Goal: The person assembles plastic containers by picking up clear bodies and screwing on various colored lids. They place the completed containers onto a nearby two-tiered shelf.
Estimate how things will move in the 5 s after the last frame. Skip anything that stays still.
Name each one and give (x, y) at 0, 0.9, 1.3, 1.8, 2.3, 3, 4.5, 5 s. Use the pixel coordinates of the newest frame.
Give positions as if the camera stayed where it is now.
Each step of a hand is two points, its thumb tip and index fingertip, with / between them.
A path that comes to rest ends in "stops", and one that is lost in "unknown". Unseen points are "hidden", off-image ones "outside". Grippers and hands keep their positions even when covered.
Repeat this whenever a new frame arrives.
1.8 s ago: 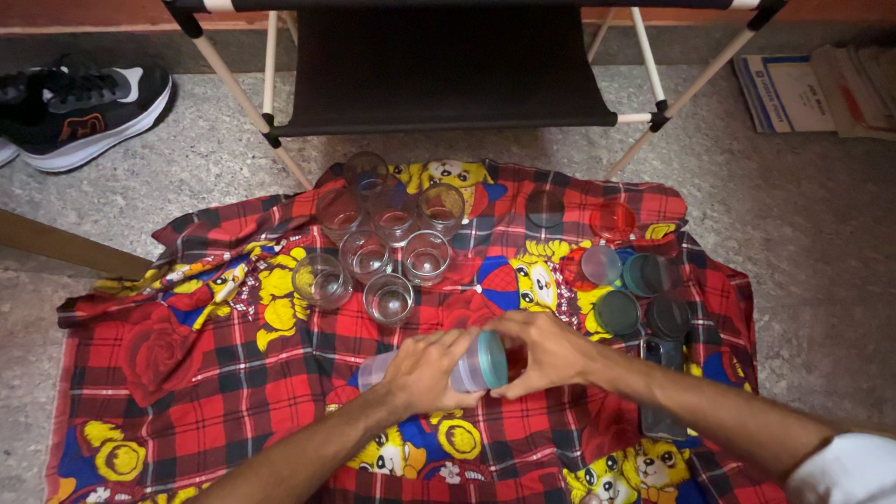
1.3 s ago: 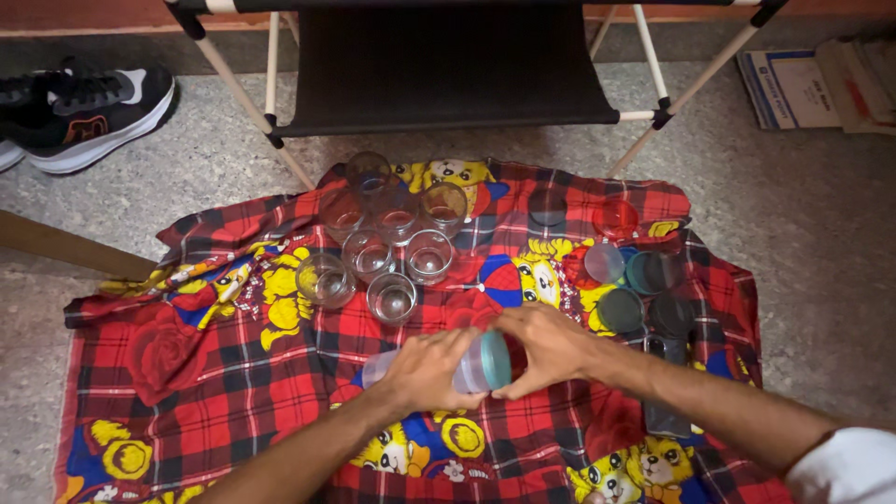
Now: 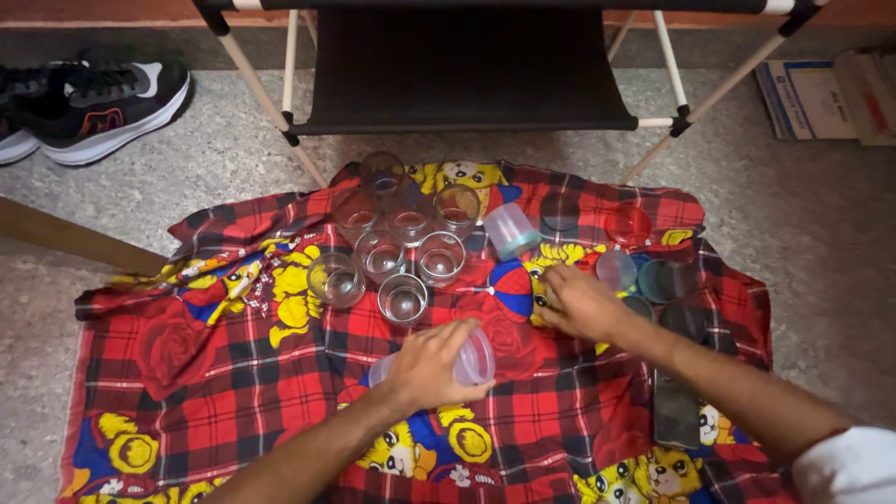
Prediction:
clear container with teal lid: (511, 231) (569, 40) (559, 30) (549, 20) stops
teal-lidded container: (658, 280) (658, 280) (658, 280) (658, 280) (658, 280) (650, 271) (494, 369) (490, 365)
left hand: (490, 384)/(474, 319) (491, 395)/(477, 326) (495, 396)/(479, 327) (491, 398)/(481, 330) (487, 393)/(480, 325) (492, 395)/(484, 328) (493, 401)/(483, 316) (493, 405)/(483, 321)
right hand: (537, 314)/(546, 284) (567, 89)/(613, 19) (544, 18)/outside (614, 112)/(613, 108) (688, 273)/(684, 256) (639, 293)/(650, 249) (510, 399)/(481, 341) (501, 395)/(492, 339)

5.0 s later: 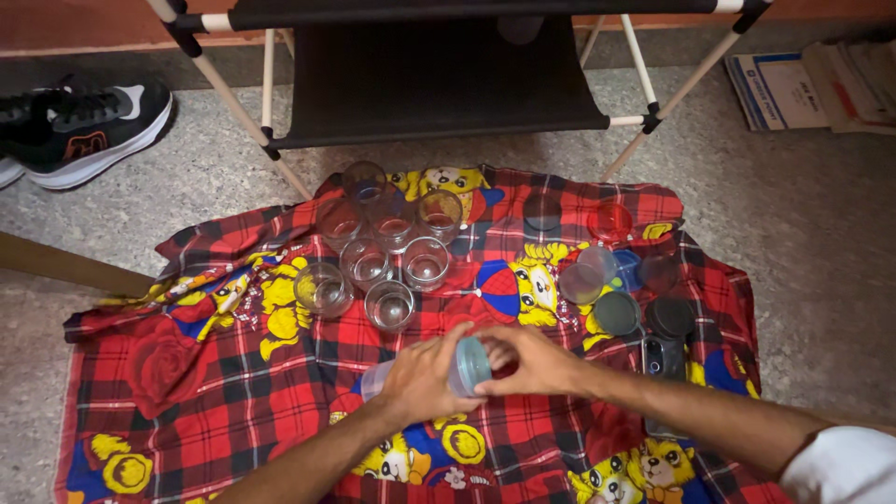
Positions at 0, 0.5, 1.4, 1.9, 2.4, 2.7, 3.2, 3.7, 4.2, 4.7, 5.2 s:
stack of clear plastic containers: (419, 374) (416, 374) (416, 373) (414, 373) (416, 370) (424, 365) (426, 365) (436, 360) (437, 369) stops
teal-lidded container: (473, 365) (472, 369) (469, 367) (467, 366) (469, 368) (478, 357) (477, 353) (491, 305) (533, 51) (528, 43) (531, 51)
left hand: (478, 405)/(466, 322) (480, 404)/(469, 321) (476, 401)/(464, 316) (475, 400)/(462, 313) (467, 405)/(464, 333) (473, 395)/(469, 331) (479, 389)/(472, 325) (474, 378)/(462, 320) (472, 398)/(463, 333) (476, 398)/(464, 332) (480, 398)/(470, 333)
right hand: (485, 394)/(476, 340) (494, 390)/(468, 362) (500, 374)/(462, 359) (489, 394)/(462, 334) (493, 383)/(460, 345) (496, 389)/(478, 332) (493, 384)/(481, 336) (519, 301)/(499, 284) (536, 79)/(566, 21) (528, 59)/(554, 20) (627, 243)/(633, 226)

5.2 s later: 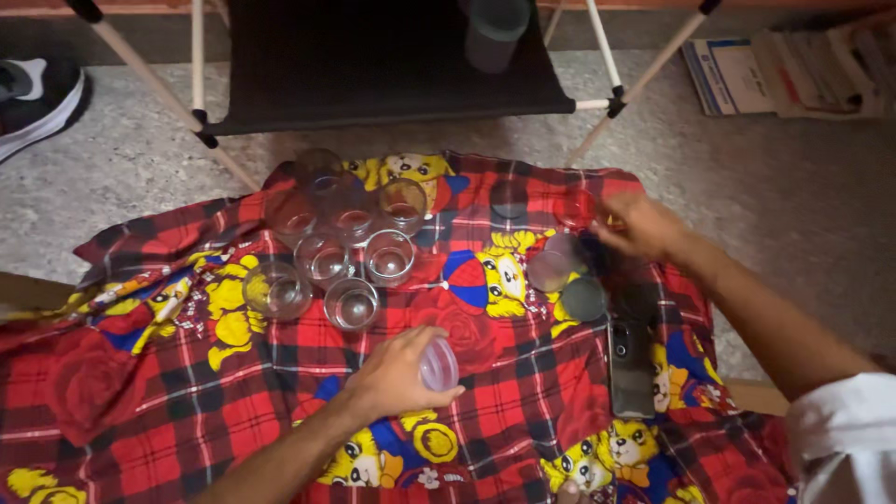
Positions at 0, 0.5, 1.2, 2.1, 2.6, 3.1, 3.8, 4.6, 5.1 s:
blue-lidded container: (591, 253) (597, 257) (581, 239) (448, 374) (445, 380) (453, 364) (445, 355) (451, 363) (449, 361)
left hand: (458, 397)/(444, 331) (463, 403)/(451, 335) (462, 406)/(450, 337) (463, 419)/(436, 308) (465, 428)/(441, 316) (460, 401)/(433, 308) (458, 381)/(425, 316) (457, 393)/(434, 332) (456, 391)/(435, 329)
right hand: (596, 231)/(601, 214) (603, 283)/(584, 229) (584, 268)/(580, 212) (468, 409)/(436, 361) (463, 411)/(430, 359) (442, 339)/(455, 353) (463, 384)/(430, 328) (476, 383)/(435, 340) (448, 361)/(475, 362)

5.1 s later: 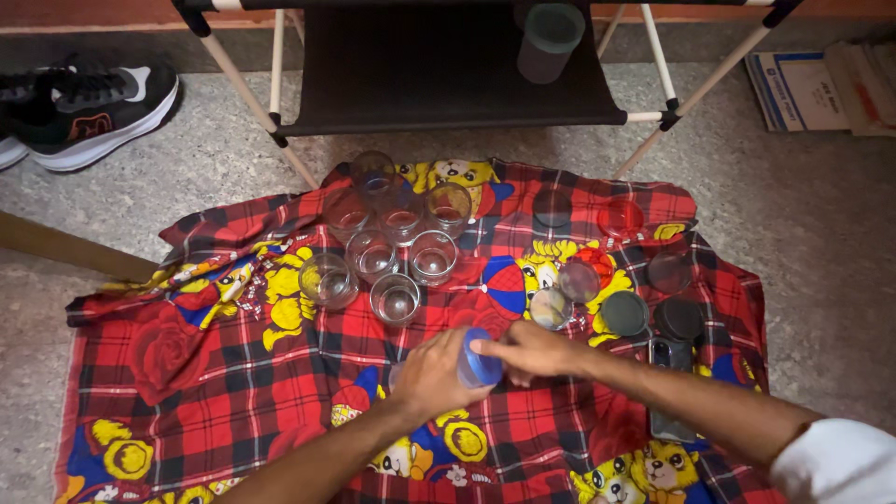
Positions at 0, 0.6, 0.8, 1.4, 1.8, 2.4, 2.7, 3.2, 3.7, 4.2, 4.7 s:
blue-lidded container: (480, 358) (483, 362) (485, 348) (528, 170) (468, 15) stops
red plastic lid: (620, 217) (620, 217) (620, 217) (620, 217) (620, 217) (620, 217) (620, 217) (620, 217) (620, 217) (632, 209) (594, 310)
right hand: (479, 358)/(506, 362) (498, 394)/(485, 335) (483, 366)/(498, 338) (534, 212)/(556, 130) (476, 46)/outside unknown

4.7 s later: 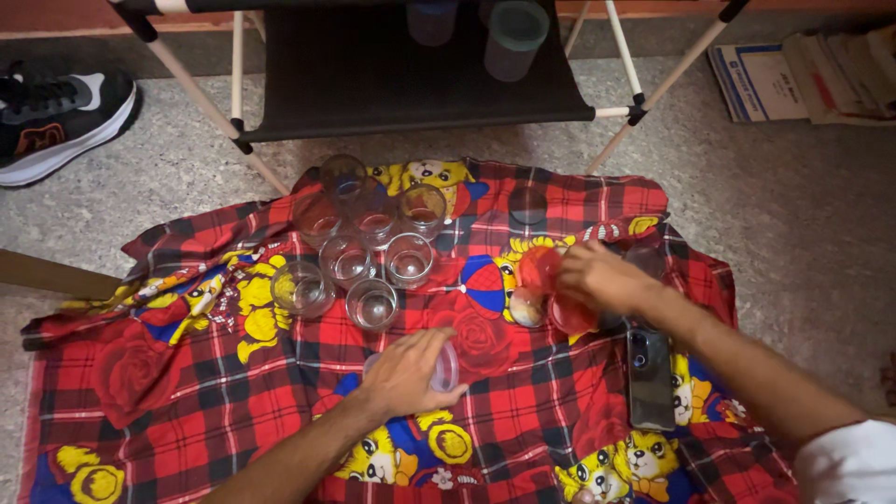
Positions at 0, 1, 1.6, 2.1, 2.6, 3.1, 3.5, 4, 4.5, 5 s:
stack of clear plastic containers: (417, 368) (416, 367) (414, 368) (412, 370) (412, 371) (410, 371) (434, 356) (434, 354) (439, 360) (440, 361)
red plastic lid: (571, 311) (546, 326) (506, 307) stops
red plastic lid: (540, 269) hidden (572, 311) (569, 300) (566, 265) (558, 257) (554, 257) (495, 337) (462, 353) (470, 341)
left hand: (462, 391)/(448, 331) (461, 393)/(449, 331) (461, 393)/(450, 331) (461, 394)/(448, 331) (459, 394)/(448, 334) (460, 401)/(448, 333) (461, 389)/(447, 311) (458, 384)/(444, 325) (462, 392)/(451, 327) (462, 394)/(448, 308)
right hand: (568, 297)/(562, 289) (559, 310)/(556, 303) (563, 292)/(580, 295) (569, 312)/(551, 277) (566, 272)/(564, 241) (571, 268)/(577, 253) (566, 280)/(564, 266) (513, 314)/(498, 310) (467, 322)/(456, 319) (475, 357)/(464, 331)

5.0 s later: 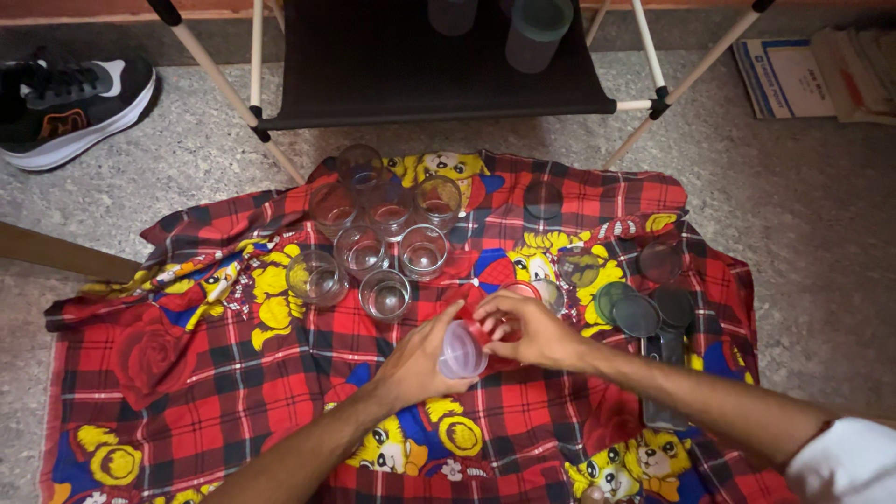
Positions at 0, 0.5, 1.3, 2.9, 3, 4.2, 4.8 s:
stack of clear plastic containers: (451, 353) (447, 350) (446, 357) (452, 357) (452, 357) (469, 304) (476, 275)
red plastic lid: (483, 333) (482, 344) (470, 347) (474, 351) (473, 350) (491, 299) (498, 271)
left hand: (472, 385)/(459, 300) (474, 390)/(458, 311) (475, 393)/(456, 308) (479, 392)/(463, 313) (479, 391)/(463, 314) (484, 340)/(474, 270) (490, 314)/(482, 237)
right hand: (486, 350)/(475, 323) (481, 369)/(465, 346) (480, 379)/(460, 325) (773, 394)/(775, 347) (643, 379)/(616, 334) (498, 323)/(482, 258) (499, 282)/(499, 225)

